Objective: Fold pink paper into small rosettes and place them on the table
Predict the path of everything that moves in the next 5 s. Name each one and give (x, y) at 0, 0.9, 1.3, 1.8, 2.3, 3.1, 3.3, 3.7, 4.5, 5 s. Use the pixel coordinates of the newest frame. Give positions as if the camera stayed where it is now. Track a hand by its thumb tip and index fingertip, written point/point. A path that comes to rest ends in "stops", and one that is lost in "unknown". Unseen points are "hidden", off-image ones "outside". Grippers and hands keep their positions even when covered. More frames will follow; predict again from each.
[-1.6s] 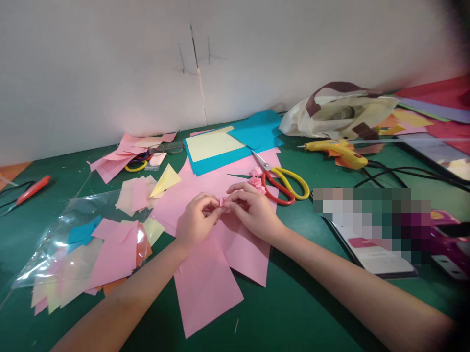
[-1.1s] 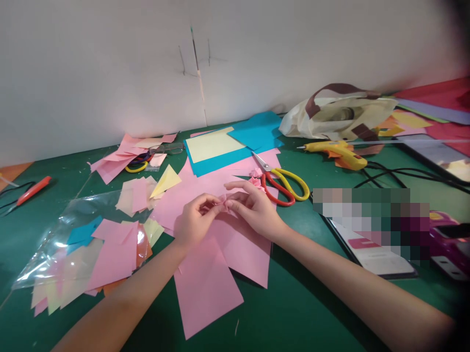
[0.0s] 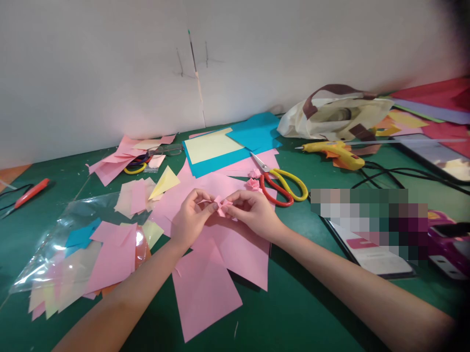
left hand: (218, 201)/(211, 202) (216, 203)/(217, 208) (219, 204)/(217, 207) (222, 204)/(224, 199) (221, 206)/(217, 203) (218, 209)/(218, 202) (217, 212)/(221, 208) (217, 204)/(218, 195) (220, 215)/(221, 215) (217, 209)/(213, 185)
right hand: (222, 210)/(223, 209) (226, 212)/(220, 204) (224, 203)/(221, 200) (228, 204)/(226, 203) (219, 216)/(221, 206) (229, 209)/(219, 215) (230, 207)/(221, 215) (229, 204)/(223, 207) (228, 205)/(221, 210) (232, 202)/(226, 205)

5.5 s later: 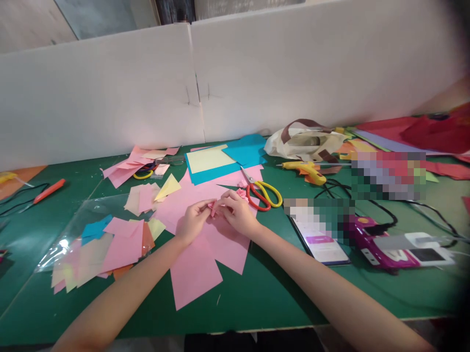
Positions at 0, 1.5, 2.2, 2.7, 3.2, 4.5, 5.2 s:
right hand: (222, 206)/(214, 210) (218, 207)/(212, 199) (217, 207)/(213, 206) (216, 205)/(214, 207) (216, 208)/(210, 211) (215, 205)/(213, 208) (214, 206)/(211, 207)

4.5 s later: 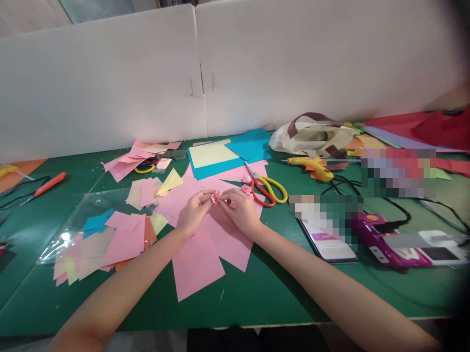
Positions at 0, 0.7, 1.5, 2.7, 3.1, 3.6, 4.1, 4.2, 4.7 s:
left hand: (217, 198)/(216, 193) (218, 199)/(220, 196) (216, 197)/(220, 196) (218, 197)/(223, 201) (219, 203)/(223, 190) (216, 200)/(219, 188) (215, 199)/(220, 187) (215, 199)/(221, 187) (216, 199)/(223, 194)

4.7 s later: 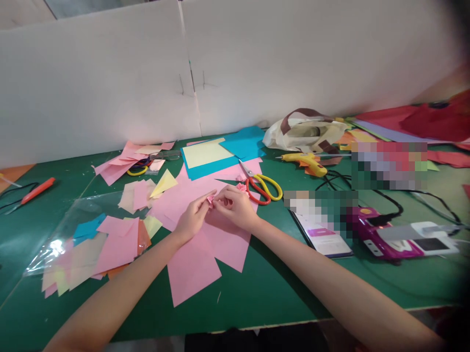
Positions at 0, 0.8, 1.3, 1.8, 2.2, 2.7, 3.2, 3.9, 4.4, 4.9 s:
left hand: (210, 199)/(217, 194) (209, 196)/(217, 198) (208, 195)/(209, 195) (211, 197)/(216, 201) (206, 197)/(207, 212) (204, 196)/(206, 214) (207, 199)/(210, 214) (202, 196)/(206, 213) (206, 194)/(210, 192) (209, 197)/(212, 183)
right hand: (216, 202)/(215, 205) (217, 199)/(213, 201) (215, 205)/(209, 207) (217, 200)/(212, 200) (214, 202)/(212, 204) (213, 205)/(210, 209) (212, 208)/(208, 210) (214, 207)/(207, 205) (214, 201)/(208, 193) (225, 189)/(218, 182)

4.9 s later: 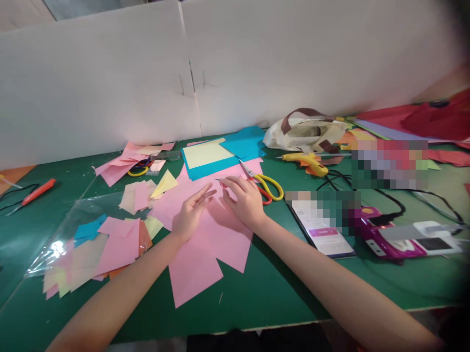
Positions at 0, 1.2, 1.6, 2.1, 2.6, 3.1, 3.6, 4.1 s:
pink paper square: (195, 268) (195, 268) (201, 243) (223, 211) (217, 207) (217, 193) stops
left hand: (211, 198)/(213, 183) (185, 291)/(192, 245) (197, 249)/(192, 251) (218, 215)/(215, 212) (214, 207)/(209, 195) (215, 205)/(210, 204) (211, 202)/(205, 198) (211, 202)/(210, 204)
right hand: (227, 189)/(219, 183) (228, 190)/(219, 182) (230, 190)/(219, 183) (241, 185)/(231, 182) (219, 212)/(217, 211) (219, 200)/(219, 179) (218, 205)/(217, 178) (215, 207)/(217, 180)

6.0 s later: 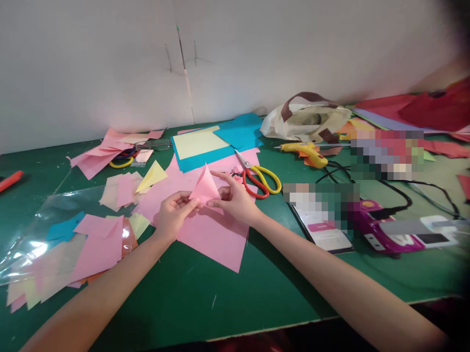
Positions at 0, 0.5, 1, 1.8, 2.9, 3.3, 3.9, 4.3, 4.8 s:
pink paper square: (205, 188) (209, 188) (228, 183) (235, 184) (240, 185) (239, 185) (233, 184) (226, 183) (224, 183)
left hand: (200, 198)/(194, 196) (197, 197)/(193, 190) (226, 207)/(219, 204) (211, 201)/(210, 195) (212, 200)/(210, 195) (210, 199)/(209, 198) (214, 200)/(211, 211) (212, 198)/(207, 211) (209, 197)/(206, 210)
right hand: (206, 205)/(210, 174) (207, 203)/(211, 178) (218, 187)/(227, 186) (214, 191)/(216, 198) (217, 189)/(219, 199) (218, 190)/(225, 205) (216, 189)/(229, 203) (229, 177)/(234, 187) (259, 168)/(242, 166)

